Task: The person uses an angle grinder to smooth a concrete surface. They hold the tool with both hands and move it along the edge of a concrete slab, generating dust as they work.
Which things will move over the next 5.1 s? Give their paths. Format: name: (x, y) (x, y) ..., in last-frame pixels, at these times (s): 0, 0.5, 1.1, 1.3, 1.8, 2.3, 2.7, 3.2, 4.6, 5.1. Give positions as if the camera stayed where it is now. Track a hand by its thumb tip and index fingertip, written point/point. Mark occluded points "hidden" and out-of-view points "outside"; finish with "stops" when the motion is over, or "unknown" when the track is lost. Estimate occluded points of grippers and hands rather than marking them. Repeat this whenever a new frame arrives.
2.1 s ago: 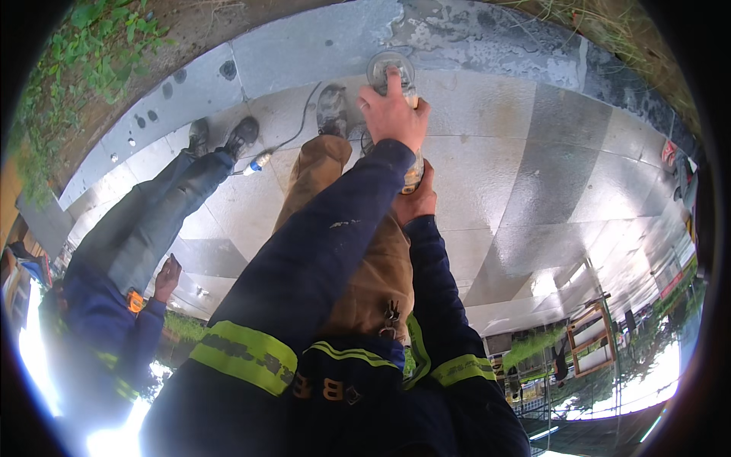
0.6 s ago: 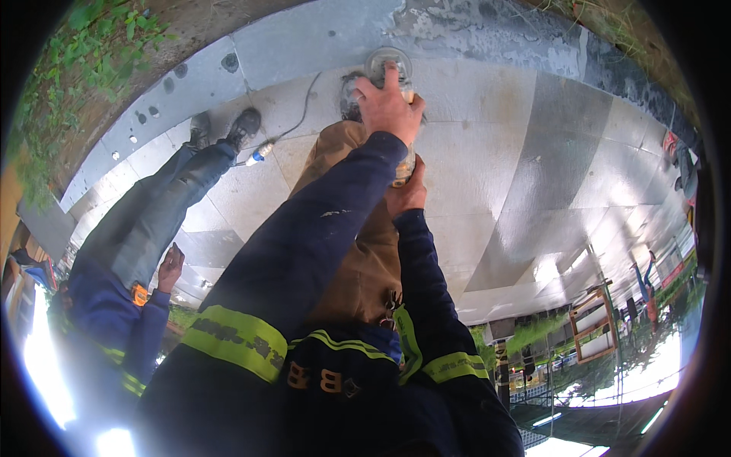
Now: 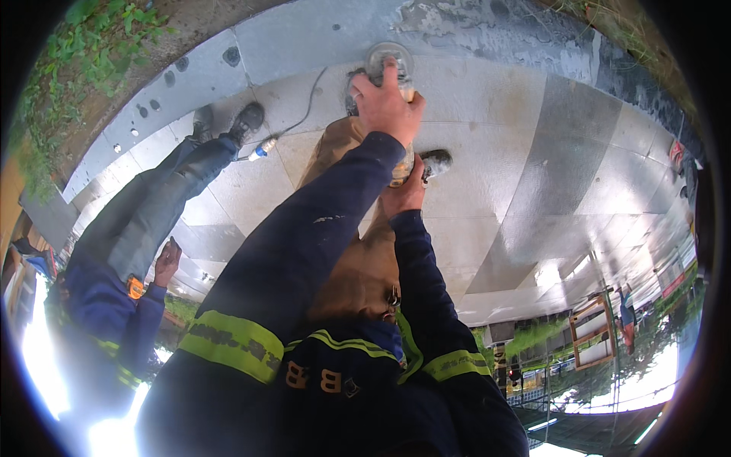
corded angle grinder: (401, 111) (406, 99) (411, 98) (411, 90) (405, 96) (416, 84) (422, 86) (426, 93) (429, 92) (421, 83)
left hand: (413, 98)/(387, 63) (423, 86)/(397, 50) (425, 80)/(398, 45) (427, 78)/(399, 42) (422, 76)/(390, 44) (431, 70)/(400, 37) (441, 73)/(409, 36) (439, 79)/(412, 44) (445, 77)/(414, 42) (437, 67)/(405, 33)
right hand: (384, 180)/(416, 150) (390, 175)/(422, 143) (396, 172)/(428, 139) (396, 172)/(428, 139) (398, 171)/(427, 137) (412, 163)/(438, 128) (412, 162)/(442, 130) (413, 166)/(440, 137) (418, 167)/(447, 135) (413, 158)/(442, 127)

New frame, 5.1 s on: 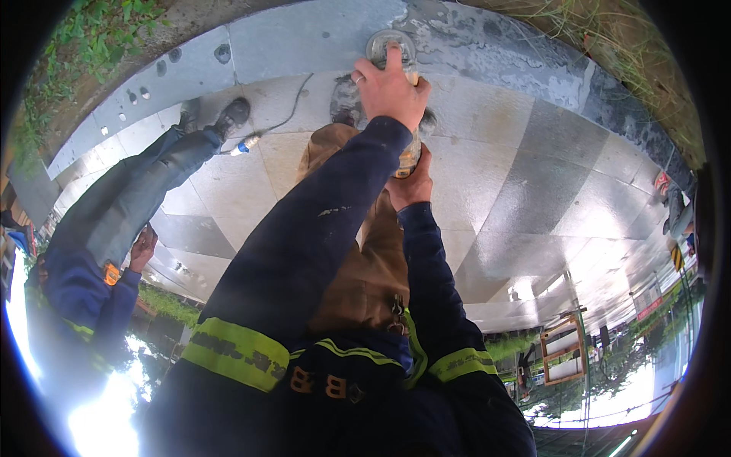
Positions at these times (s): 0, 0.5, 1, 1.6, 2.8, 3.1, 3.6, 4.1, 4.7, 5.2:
corded angle grinder: (403, 97) (409, 90) (417, 89) (413, 99) (401, 91) (396, 94) (413, 95) (413, 94) (409, 90) (408, 82)
left hand: (421, 83)/(394, 46) (428, 76)/(401, 38) (434, 77)/(410, 39) (429, 86)/(401, 50) (418, 81)/(390, 45) (417, 83)/(388, 47) (428, 84)/(404, 44) (432, 77)/(404, 39) (424, 74)/(396, 37) (429, 69)/(401, 30)

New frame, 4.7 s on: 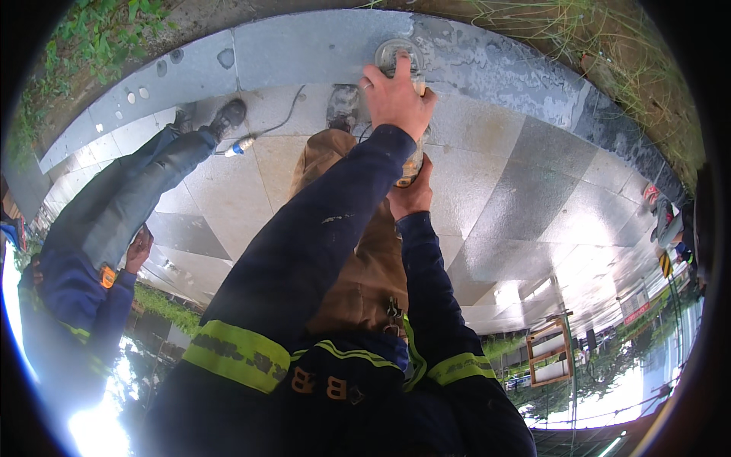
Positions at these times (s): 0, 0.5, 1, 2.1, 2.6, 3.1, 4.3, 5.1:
corded angle grinder: (409, 105) (408, 98) (431, 90) (434, 92) (441, 81) (449, 85) (455, 95) (453, 101)
left hand: (425, 91)/(400, 53) (430, 86)/(406, 47) (451, 80)/(432, 41) (453, 78)/(428, 41) (462, 67)/(436, 33) (468, 71)/(445, 33) (476, 83)/(453, 44) (478, 86)/(457, 46)
right hand: (387, 177)/(422, 148) (381, 170)/(421, 146) (395, 157)/(437, 138) (406, 165)/(443, 140) (411, 154)/(450, 129) (413, 152)/(453, 131) (419, 159)/(458, 140) (418, 164)/(458, 144)

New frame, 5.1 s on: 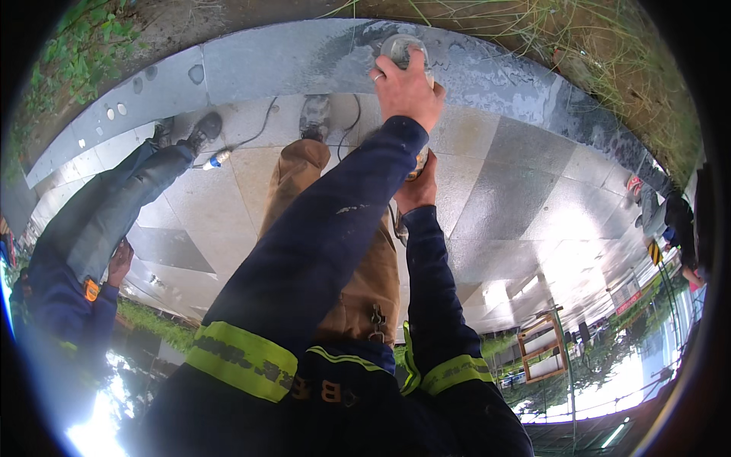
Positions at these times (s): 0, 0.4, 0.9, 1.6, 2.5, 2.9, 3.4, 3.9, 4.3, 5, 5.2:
corded angle grinder: (417, 101) (418, 94) (408, 83) (409, 84) (418, 92) (413, 96) (412, 86) (405, 99) (407, 98) (406, 94) (395, 106)
left hand: (442, 85)/(418, 46) (441, 82)/(417, 45) (424, 69)/(399, 33) (428, 72)/(402, 37) (437, 77)/(412, 41) (433, 78)/(409, 42) (432, 75)/(408, 40) (422, 84)/(396, 49) (427, 85)/(402, 50) (426, 79)/(400, 45) (414, 90)/(387, 55)
right hand: (385, 166)/(426, 144) (384, 161)/(424, 141) (379, 157)/(416, 132) (376, 152)/(414, 133) (384, 157)/(423, 139) (382, 162)/(421, 140) (379, 158)/(420, 136) (378, 169)/(416, 144) (377, 166)/(417, 144) (377, 164)/(417, 141) (373, 176)/(410, 150)

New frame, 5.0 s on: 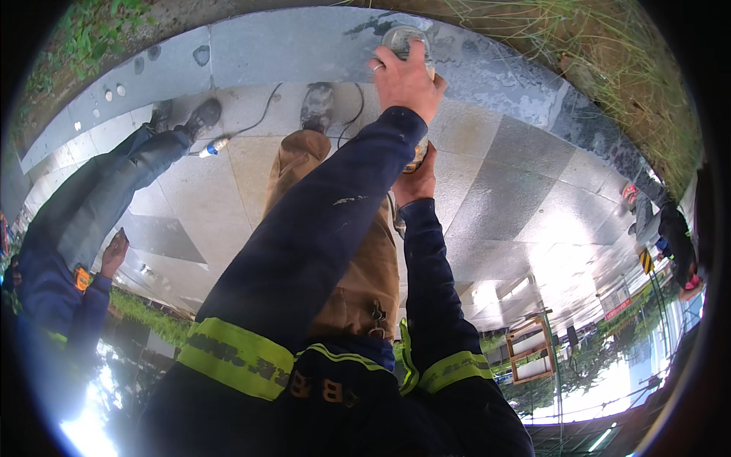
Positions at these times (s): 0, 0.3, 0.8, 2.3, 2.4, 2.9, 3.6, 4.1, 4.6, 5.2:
corded angle grinder: (417, 91) (404, 103) (404, 99) (413, 100) (406, 96) (405, 92) (421, 90) (399, 101) (400, 113) (395, 100)
left hand: (437, 78)/(414, 41) (425, 88)/(400, 51) (425, 89)/(400, 51) (432, 84)/(409, 47) (428, 82)/(404, 45) (427, 79)/(403, 42) (441, 75)/(420, 38) (415, 90)/(390, 52) (416, 98)/(393, 61) (413, 89)/(391, 52)
right hand: (382, 161)/(423, 139) (377, 173)/(416, 148) (375, 170)/(416, 148) (378, 168)/(417, 144) (376, 164)/(415, 141) (374, 162)/(414, 139) (381, 157)/(424, 137) (369, 173)/(407, 149) (373, 179)/(409, 154) (368, 171)/(407, 146)

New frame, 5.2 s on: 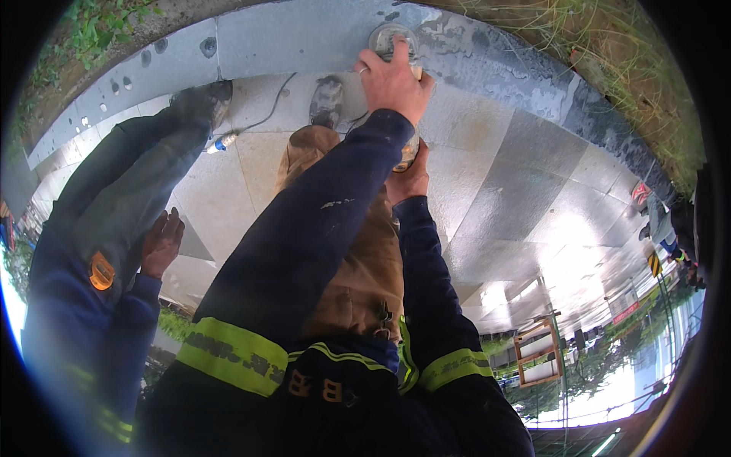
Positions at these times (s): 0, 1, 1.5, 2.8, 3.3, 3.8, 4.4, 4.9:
corded angle grinder: (405, 91) (401, 96) (405, 94) (405, 104) (413, 108) (411, 111) (401, 102) (408, 111)
left hand: (424, 80)/(401, 42) (425, 81)/(402, 43) (427, 83)/(404, 45) (424, 93)/(404, 55) (431, 98)/(411, 59) (428, 98)/(407, 60) (420, 91)/(397, 54) (424, 100)/(403, 63)
right hand: (379, 164)/(418, 139) (368, 163)/(411, 142) (373, 161)/(413, 141) (372, 171)/(411, 151) (376, 174)/(415, 154) (376, 174)/(415, 153) (371, 171)/(410, 149) (373, 176)/(412, 156)

